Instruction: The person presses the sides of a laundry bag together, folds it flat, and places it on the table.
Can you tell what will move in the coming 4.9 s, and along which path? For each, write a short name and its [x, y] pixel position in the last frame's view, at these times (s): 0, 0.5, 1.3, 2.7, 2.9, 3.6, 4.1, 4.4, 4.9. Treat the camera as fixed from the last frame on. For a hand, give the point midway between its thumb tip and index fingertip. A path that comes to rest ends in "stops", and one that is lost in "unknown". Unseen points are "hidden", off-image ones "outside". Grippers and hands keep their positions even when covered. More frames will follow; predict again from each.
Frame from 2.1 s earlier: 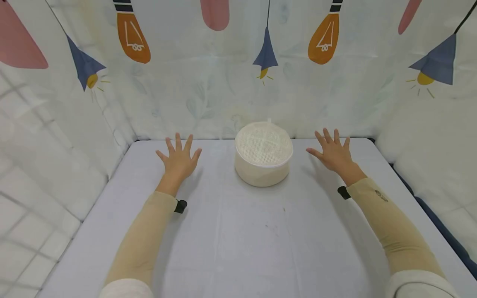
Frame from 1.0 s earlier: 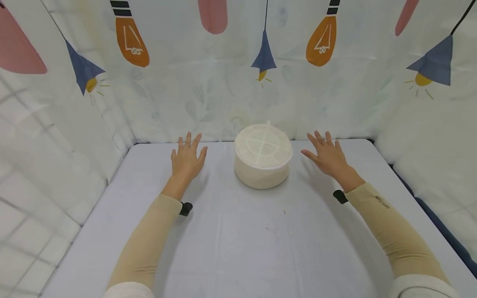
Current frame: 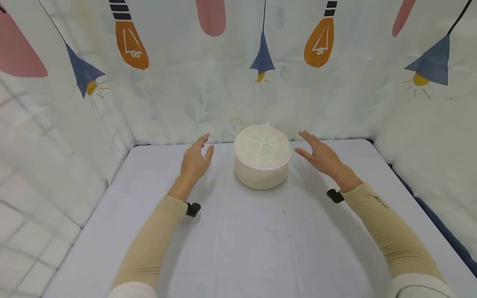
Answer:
left hand: [202, 140] [210, 139] [217, 140] [230, 145] [230, 146] [229, 147] stops
right hand: [292, 141] [290, 139] [285, 140] [280, 143] [279, 144] [279, 145] [278, 146] stops

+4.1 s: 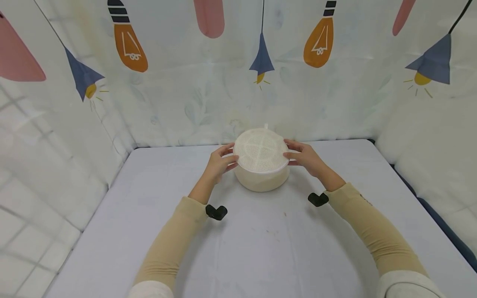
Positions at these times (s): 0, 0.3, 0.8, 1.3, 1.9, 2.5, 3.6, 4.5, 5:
right hand: [278, 147] [277, 148] [277, 149] [275, 151] [275, 152] [275, 153] stops

